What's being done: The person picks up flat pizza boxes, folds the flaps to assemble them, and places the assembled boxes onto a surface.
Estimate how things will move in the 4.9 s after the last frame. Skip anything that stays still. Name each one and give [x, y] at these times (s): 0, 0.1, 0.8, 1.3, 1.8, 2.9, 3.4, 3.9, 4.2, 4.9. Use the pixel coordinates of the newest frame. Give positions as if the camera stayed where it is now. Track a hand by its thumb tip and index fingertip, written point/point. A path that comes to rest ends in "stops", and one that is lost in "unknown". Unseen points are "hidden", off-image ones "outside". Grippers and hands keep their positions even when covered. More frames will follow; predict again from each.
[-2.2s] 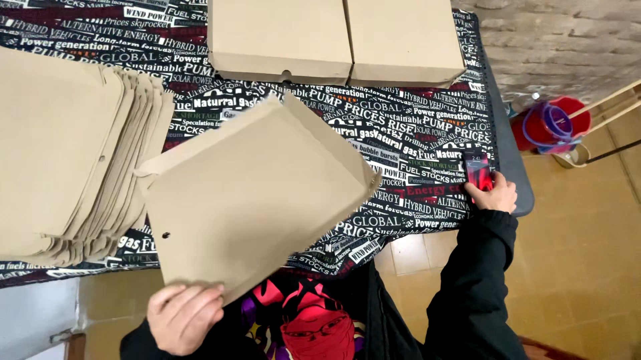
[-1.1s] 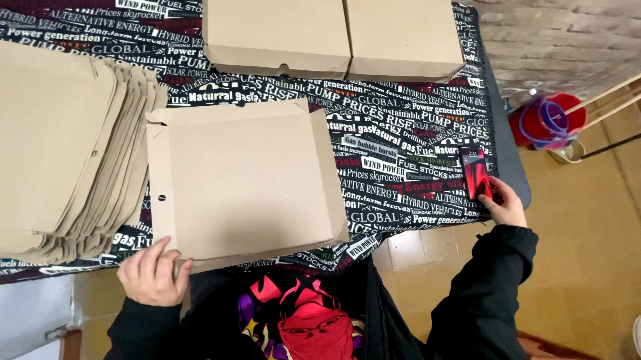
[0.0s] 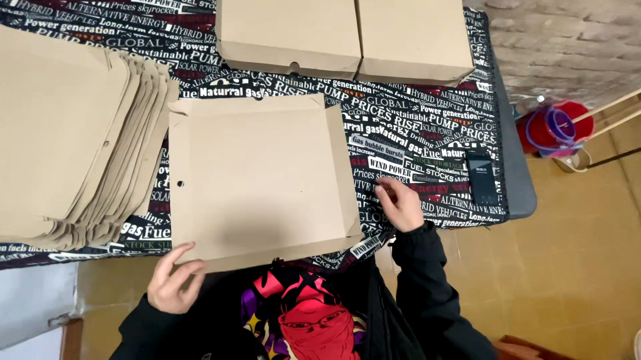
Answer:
brown cardboard pizza box half with finger hole: [263, 180] [264, 176] [260, 147] [297, 172] [323, 152] [327, 147] [292, 164] [281, 181] [280, 179] [325, 157]
left hand: [200, 269]/[204, 265] [200, 262]/[201, 257] [235, 219]/[219, 206] [323, 295]/[313, 264] [285, 235]/[282, 232] [282, 223]/[283, 222] [217, 230]/[217, 229] [192, 243]/[190, 240] [194, 243]/[192, 239] [266, 218]/[263, 215]
right hand: [381, 188]/[380, 181] [370, 187]/[368, 178] [337, 219]/[330, 210] [341, 246]/[342, 240] [308, 225]/[309, 223] [300, 224]/[294, 221] [391, 168]/[388, 163] [368, 121]/[363, 120] [361, 121]/[354, 116] [395, 115]/[401, 97]

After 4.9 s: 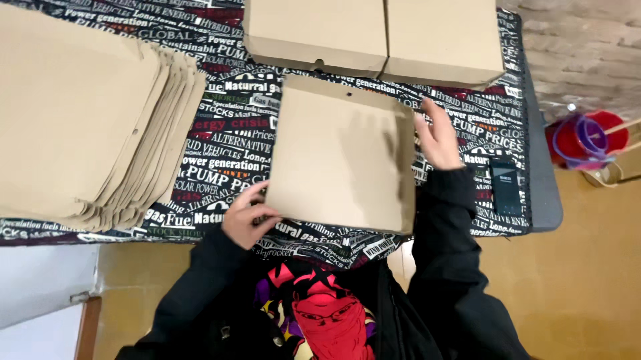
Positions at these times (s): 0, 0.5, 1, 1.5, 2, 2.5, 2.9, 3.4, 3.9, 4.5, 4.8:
brown cardboard pizza box half with finger hole: [344, 155] [376, 149] stops
brown cardboard pizza box half: [65, 110] [65, 110] outside outside [29, 204] [87, 179] [105, 164] [141, 177] [88, 187] [66, 186] [76, 182]
left hand: [281, 213]/[279, 210] [172, 178]/[161, 162] [99, 194]/[80, 199] [74, 199]/[76, 191] [171, 296]/[147, 251] [168, 249]/[165, 251] [179, 243]/[166, 235] [73, 239]/[63, 228] [224, 280]/[213, 265] [208, 260]/[201, 267] [199, 262]/[195, 272]
right hand: [417, 116]/[425, 98] [390, 205]/[389, 187] [308, 234]/[299, 217] [271, 230]/[258, 217] [225, 211]/[230, 200] [226, 213]/[230, 207] [226, 224]/[225, 214] [285, 200]/[270, 187] [234, 250]/[227, 240] [218, 238]/[216, 235] [222, 234]/[220, 231]

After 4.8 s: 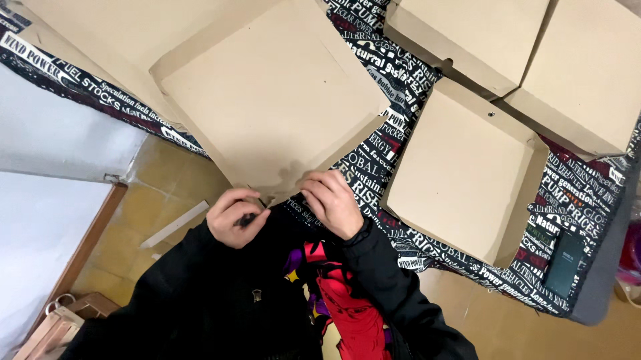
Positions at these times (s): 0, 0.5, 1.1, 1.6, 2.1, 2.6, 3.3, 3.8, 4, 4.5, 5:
brown cardboard pizza box half with finger hole: [465, 172] [465, 172] [465, 172] [466, 178] [485, 210] [523, 209] [437, 148] [415, 156] [419, 153] [410, 154] [411, 143]
brown cardboard pizza box half: [272, 95] [279, 92] [270, 78] [283, 76] [331, 106] [372, 159] [351, 137] hidden hidden hidden hidden
left hand: [270, 207]/[261, 213] [284, 202]/[276, 202] [267, 187]/[260, 183] [246, 185]/[234, 191] [257, 197]/[245, 197] [291, 214]/[282, 213] [332, 204]/[323, 194] [327, 197]/[332, 143] [305, 206]/[319, 138] [389, 56]/[376, 50] [392, 42]/[391, 38]
right hand: [300, 190]/[298, 186] [301, 190]/[299, 186] [424, 230]/[394, 232] [440, 244]/[417, 256] [473, 284]/[470, 286] [496, 262]/[510, 263] [405, 229]/[429, 205] [374, 225]/[374, 196] [375, 224]/[376, 193] [443, 235]/[484, 227] [447, 227]/[464, 212]

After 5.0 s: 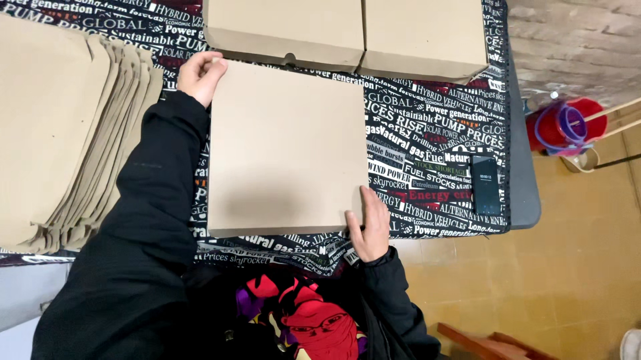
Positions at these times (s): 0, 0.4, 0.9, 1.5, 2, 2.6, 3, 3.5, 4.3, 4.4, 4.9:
brown cardboard pizza box half with finger hole: [287, 148] [284, 160] [291, 160] [440, 49] outside [382, 19] stops
brown cardboard pizza box half: [35, 125] [35, 125] [35, 125] [35, 125] [35, 125] [35, 125] [35, 125] [4, 124] [76, 120] [133, 130] [198, 159]
left hand: [224, 61]/[223, 56] [225, 78]/[225, 75] [213, 70]/[221, 70] [172, 161]/[170, 132] outside [54, 240]/[35, 233] [42, 236]/[48, 214] [43, 232]/[31, 210] [13, 268]/[30, 270] [55, 282]/[75, 281] [169, 302]/[167, 295]
right hand: [354, 211]/[366, 187] [332, 242]/[360, 193] [374, 216]/[385, 196] [505, 119]/[506, 113] [491, 43]/[517, 50] [407, 122]/[413, 107] [343, 169]/[344, 151] [344, 166]/[341, 154] [296, 184]/[295, 160] [261, 207]/[262, 171] [234, 220]/[244, 212]

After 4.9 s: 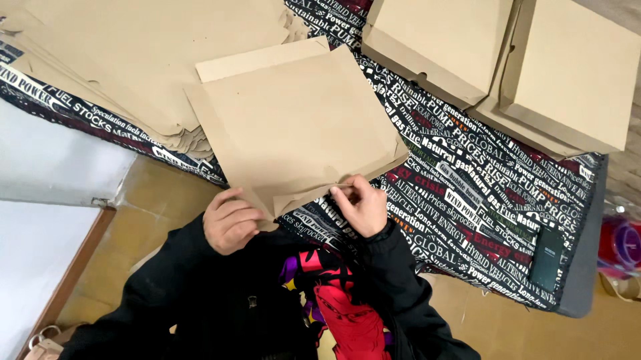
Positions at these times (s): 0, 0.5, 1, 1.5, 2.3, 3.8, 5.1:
brown cardboard pizza box half: [295, 130] [312, 131] [342, 150] [341, 146] [338, 142] [339, 134] [347, 137]
left hand: [264, 232]/[261, 226] [269, 216]/[260, 213] [284, 217]/[276, 205] [279, 192]/[280, 191] [285, 197]/[284, 197] [288, 198]/[287, 196] [294, 206]/[293, 200]
right hand: [331, 189]/[342, 186] [334, 205]/[339, 197] [340, 216]/[348, 215] [412, 243]/[423, 240] [419, 228]/[416, 221] [424, 207]/[414, 205] [420, 209]/[427, 188]

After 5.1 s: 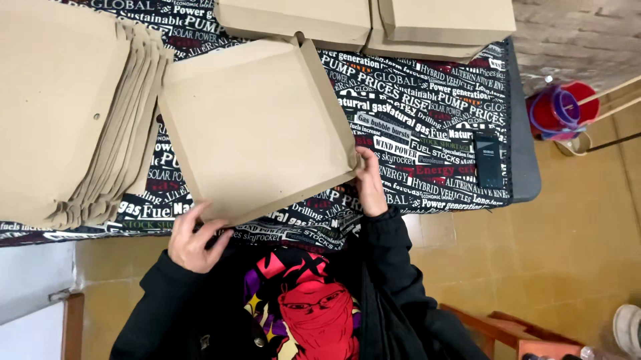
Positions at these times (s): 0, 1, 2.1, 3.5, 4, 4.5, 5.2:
brown cardboard pizza box half: [258, 130] [257, 120] [371, 147] [385, 143] stops
brown cardboard pizza box half with finger hole: [48, 100] [48, 100] outside [103, 161] [136, 143] [137, 142] [143, 140]
left hand: [227, 226]/[222, 221] [365, 160]/[354, 166] [89, 156]/[88, 156] [22, 222]/[3, 200] [64, 216]/[38, 200] [83, 205]/[77, 203] [49, 231]/[43, 231]
right hand: [353, 171]/[352, 148] [363, 172]/[362, 165] [434, 91]/[431, 88] [220, 234]/[226, 197] [227, 214]/[216, 207] [232, 210]/[218, 203] [274, 184]/[274, 168]

